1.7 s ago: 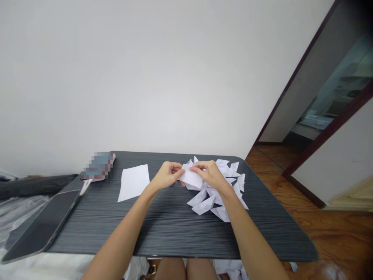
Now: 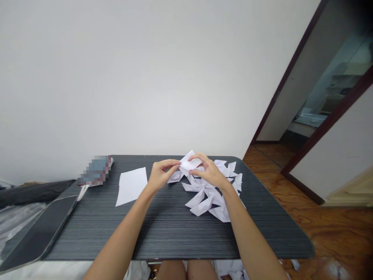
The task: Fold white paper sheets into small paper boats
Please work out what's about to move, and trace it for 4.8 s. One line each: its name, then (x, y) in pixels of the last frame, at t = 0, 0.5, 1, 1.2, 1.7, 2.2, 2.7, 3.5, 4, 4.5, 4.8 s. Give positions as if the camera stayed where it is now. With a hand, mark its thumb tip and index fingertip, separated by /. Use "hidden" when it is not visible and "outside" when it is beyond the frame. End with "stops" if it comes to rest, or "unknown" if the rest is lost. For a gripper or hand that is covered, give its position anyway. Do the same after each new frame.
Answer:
white paper being folded: (189, 163) (189, 163) (189, 166) (189, 166) (188, 169) (190, 166) (187, 170) (189, 174) stops
left hand: (179, 166)/(181, 165) (181, 167)/(182, 165) (181, 166)/(182, 161) (181, 167)/(183, 163) (184, 168)/(185, 160) (178, 170)/(187, 166) (181, 170)/(179, 181) (181, 166)/(181, 173) (181, 169)/(183, 172) (182, 170)/(183, 174) (184, 172)/(184, 176)

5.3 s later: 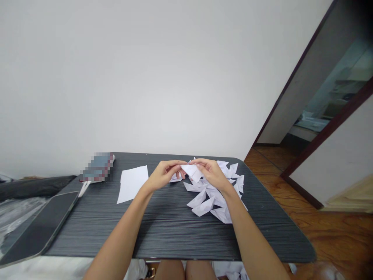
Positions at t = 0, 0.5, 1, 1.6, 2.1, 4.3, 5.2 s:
white paper being folded: (192, 172) (184, 177) (168, 209) (158, 212) (159, 232) (163, 227) (165, 227)
left hand: (182, 167)/(189, 165) (176, 169)/(179, 168) (166, 193)/(167, 189) (163, 200)/(164, 197) (160, 202)/(162, 197) (162, 241)/(164, 238) (155, 219)/(159, 221)
right hand: (195, 165)/(188, 165) (183, 172)/(182, 168) (164, 203)/(168, 199) (161, 201)/(164, 202) (161, 205)/(162, 203) (168, 240)/(160, 237) (175, 224)/(173, 226)

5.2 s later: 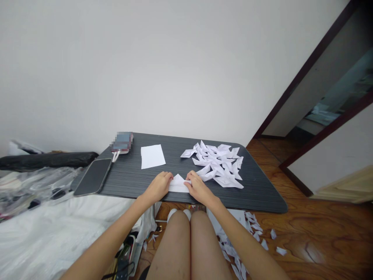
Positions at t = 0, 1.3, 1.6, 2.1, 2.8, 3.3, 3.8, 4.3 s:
white paper being folded: (179, 184) (185, 181) (187, 180) (188, 181) (185, 180) stops
left hand: (171, 178)/(173, 181) (184, 191)/(190, 184) (187, 191)/(189, 183) (186, 187)/(186, 183) (183, 180)/(181, 176) (180, 183)/(181, 184) (178, 180)/(179, 185) (174, 182)/(177, 178)
right hand: (186, 182)/(185, 184) (195, 188)/(187, 182) (194, 191)/(187, 181) (199, 192)/(194, 185) (188, 182)/(190, 177) (191, 183)/(188, 184) (191, 182)/(190, 183) (197, 185)/(191, 187)

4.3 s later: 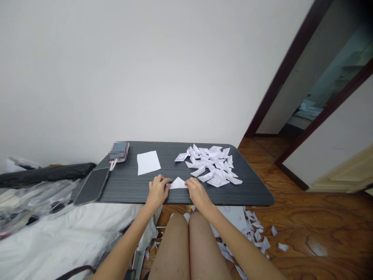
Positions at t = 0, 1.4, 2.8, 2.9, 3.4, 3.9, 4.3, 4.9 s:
white paper being folded: (178, 184) (178, 184) (178, 180) (178, 182) (177, 183) (177, 185) (179, 181) (174, 173)
left hand: (169, 185)/(172, 181) (171, 183)/(171, 184) (168, 182)/(169, 184) (167, 183)/(169, 185) (171, 196)/(171, 186) (176, 196)/(172, 191) (178, 184)/(174, 188) (173, 179)/(174, 177)
right hand: (190, 186)/(185, 188) (190, 183)/(188, 173) (188, 182)/(187, 184) (188, 183)/(187, 185) (185, 191)/(184, 189) (188, 194)/(185, 185) (191, 185)/(189, 180) (175, 178)/(172, 180)

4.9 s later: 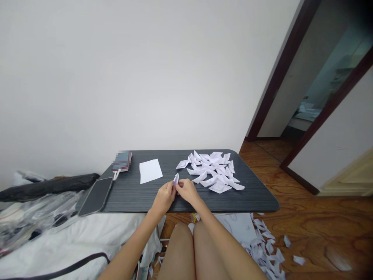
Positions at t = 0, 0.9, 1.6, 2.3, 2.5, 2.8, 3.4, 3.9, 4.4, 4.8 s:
white paper being folded: (176, 180) (183, 185) (186, 191) stops
left hand: (175, 187)/(176, 185) (181, 184)/(181, 183) (186, 196)/(188, 192) (185, 193)/(186, 195) (183, 193)/(186, 193) (182, 190)/(183, 193) (183, 190)/(184, 192) (185, 191)/(185, 192) (186, 192)/(185, 195) (181, 191)/(183, 192)
right hand: (177, 185)/(174, 188) (190, 186)/(182, 184) (188, 188)/(189, 187) (193, 194)/(190, 193) (193, 192)/(190, 193) (193, 191)/(192, 193) stops

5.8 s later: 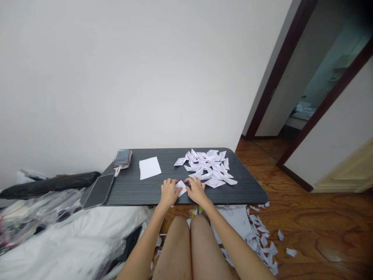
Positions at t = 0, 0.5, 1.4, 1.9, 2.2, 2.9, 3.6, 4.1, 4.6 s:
left hand: (181, 187)/(179, 183) (179, 186)/(182, 186) (178, 191)/(181, 190) (179, 196)/(182, 198) (179, 197)/(184, 197) (177, 191)/(177, 192) (183, 191)/(182, 191) (182, 186)/(182, 185) (180, 182)/(181, 180)
right hand: (188, 187)/(185, 183) (187, 186)/(183, 187) (187, 188)/(187, 191) (188, 195)/(185, 197) (189, 196)/(184, 196) (184, 189)/(186, 189) (189, 184)/(188, 186) (183, 184)/(182, 186) (182, 181)/(180, 185)

